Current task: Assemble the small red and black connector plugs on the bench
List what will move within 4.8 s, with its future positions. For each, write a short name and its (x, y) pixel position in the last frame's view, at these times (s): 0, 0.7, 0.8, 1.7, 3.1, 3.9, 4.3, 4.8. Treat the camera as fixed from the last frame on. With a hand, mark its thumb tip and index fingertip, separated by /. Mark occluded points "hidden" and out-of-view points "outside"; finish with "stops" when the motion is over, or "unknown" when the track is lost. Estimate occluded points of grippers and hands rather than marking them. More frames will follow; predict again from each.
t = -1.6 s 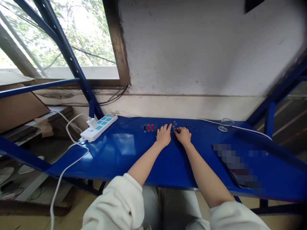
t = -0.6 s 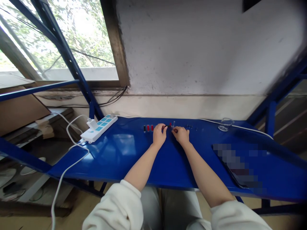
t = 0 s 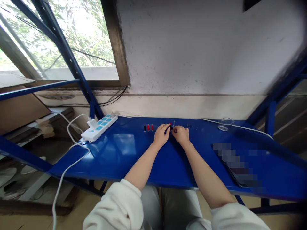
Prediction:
red connector plug: (171, 125) (171, 125) (171, 125) (171, 125) (166, 130) (164, 133) (161, 130) (161, 130)
black connector plug: (175, 130) (173, 130) (169, 130) (156, 128) stops
left hand: (169, 129)/(172, 125) (169, 131)/(170, 129) (168, 131)/(168, 128) (150, 127)/(153, 130) (159, 133)/(161, 129) (162, 135)/(163, 133) (158, 130)/(157, 129) (158, 130)/(157, 129)
right hand: (174, 131)/(174, 132) (172, 132)/(172, 132) (172, 132)/(172, 132) (157, 131)/(158, 131) (165, 133)/(167, 132) (165, 135)/(166, 137) (165, 132)/(165, 134) (166, 132)/(165, 132)

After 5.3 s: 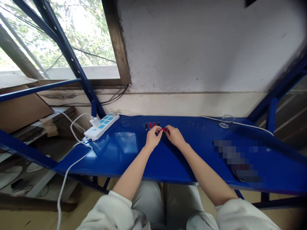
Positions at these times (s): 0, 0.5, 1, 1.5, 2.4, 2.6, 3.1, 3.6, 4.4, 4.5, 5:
red connector plug: (165, 130) (164, 125) (162, 124) (162, 124) (162, 124) (162, 124) (165, 127) (164, 127) (161, 128) (156, 125) (161, 131)
clear plastic sleeve: hidden hidden hidden hidden hidden hidden hidden (169, 127) (166, 127) (163, 126) (162, 127)
left hand: (162, 130)/(162, 129) (159, 131)/(161, 131) (161, 131)/(161, 133) (162, 132)/(162, 135) (158, 128)/(159, 132) (158, 128)/(159, 131) (162, 129)/(160, 122) (161, 128)/(161, 126) (158, 125)/(159, 130) (153, 123)/(156, 127) (160, 126)/(161, 129)
right hand: (166, 131)/(165, 129) (163, 128)/(164, 129) (163, 130)/(165, 128) (171, 132)/(171, 134) (167, 131)/(166, 128) (163, 129)/(164, 127) (165, 129)/(163, 128) (173, 126)/(168, 126) (167, 128)/(166, 130) (169, 127)/(168, 128) (163, 130)/(163, 132)

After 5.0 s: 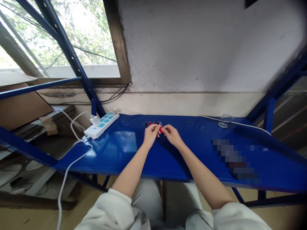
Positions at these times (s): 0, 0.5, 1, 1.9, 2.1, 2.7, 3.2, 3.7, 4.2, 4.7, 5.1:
red connector plug: (161, 130) (162, 129) (171, 122) stops
black connector plug: (158, 123) (158, 123) (158, 123) (158, 123) (158, 123) (158, 123) (160, 123) (162, 124) (165, 125) (163, 127) (160, 126)
clear plastic sleeve: (162, 126) hidden hidden hidden hidden (174, 119) stops
left hand: (160, 125)/(161, 128) (161, 127)/(163, 127) (161, 128)/(162, 127) (162, 132)/(164, 133) (162, 132)/(165, 133) (162, 132)/(161, 124) (160, 131)/(158, 120) (161, 125)/(163, 123) (161, 126)/(162, 125) (159, 124)/(160, 132) (157, 123)/(158, 130)
right hand: (163, 129)/(163, 130) (160, 132)/(162, 134) (169, 124)/(171, 126) (171, 122)/(171, 122) (173, 123)/(172, 122) (175, 127)/(177, 126) (166, 132)/(164, 135) (171, 123)/(169, 130) (170, 123)/(170, 131) (168, 125)/(168, 132) (166, 127)/(165, 126)

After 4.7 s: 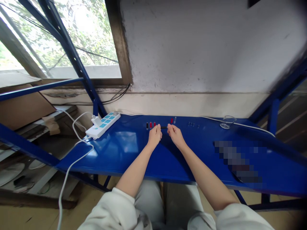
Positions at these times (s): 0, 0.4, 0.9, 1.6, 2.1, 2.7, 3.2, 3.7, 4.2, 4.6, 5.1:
black connector plug: (164, 128) (162, 127) (166, 126) (166, 126) (159, 126) (163, 129) (164, 130) (173, 123) stops
clear plastic sleeve: hidden hidden hidden hidden (164, 126) (163, 124) (166, 126) hidden hidden hidden (176, 121)
left hand: (160, 125)/(161, 133) (158, 123)/(159, 130) (164, 128)/(164, 128) (163, 128)/(164, 127) (156, 122)/(158, 127) (163, 126)/(162, 128) (163, 126)/(163, 130) (161, 129)/(163, 131) (163, 131)/(165, 133) stops
right hand: (169, 125)/(169, 133) (167, 128)/(166, 127) (171, 124)/(172, 133) (171, 124)/(172, 131) (166, 128)/(168, 127) (165, 129)/(164, 130) (163, 132)/(164, 132) (172, 125)/(173, 126) (173, 124)/(173, 125) (172, 123)/(173, 124) (174, 124)/(176, 125)

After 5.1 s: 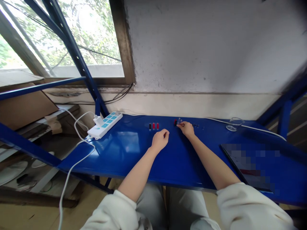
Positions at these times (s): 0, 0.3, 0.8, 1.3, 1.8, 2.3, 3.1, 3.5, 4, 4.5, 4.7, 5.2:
red connector plug: (158, 127) (158, 127) (160, 127) (163, 128) (171, 131) (163, 126) (168, 133) (176, 128) (177, 125) stops
left hand: (168, 133)/(169, 135) (167, 133)/(168, 135) (161, 131)/(157, 121) (161, 128)/(163, 126) (169, 130)/(169, 129) (160, 124)/(161, 128) (168, 128)/(168, 130) (165, 129)/(166, 131) (167, 133)/(168, 134) (167, 134)/(169, 135) (167, 134)/(168, 135) (158, 132)/(153, 121)
right hand: (178, 125)/(179, 126) (177, 125)/(178, 126) (178, 128)/(180, 128) (172, 131)/(171, 131) (177, 127)/(175, 135) (182, 125)/(178, 132) (167, 134)/(167, 136) (174, 131)/(176, 132) (176, 127)/(178, 129) stops

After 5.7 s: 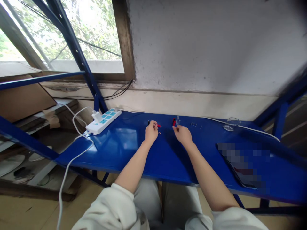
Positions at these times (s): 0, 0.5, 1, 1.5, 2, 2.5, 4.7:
red connector plug: (159, 126) (168, 127) (169, 127) (162, 125) (167, 129) (167, 128) (174, 126)
clear plastic sleeve: hidden hidden hidden (166, 127) (164, 123) (169, 125) (182, 124)
left hand: (157, 125)/(158, 124) (167, 127)/(166, 125) (166, 126)/(166, 131) (160, 122)/(161, 126) (165, 125)/(165, 127) (165, 126)/(167, 126) unknown
right hand: (173, 127)/(175, 132) (174, 123)/(172, 132) (173, 124)/(172, 132) (167, 128)/(168, 129) (167, 127)/(167, 128) (165, 130)/(166, 131) (175, 128)/(178, 129)

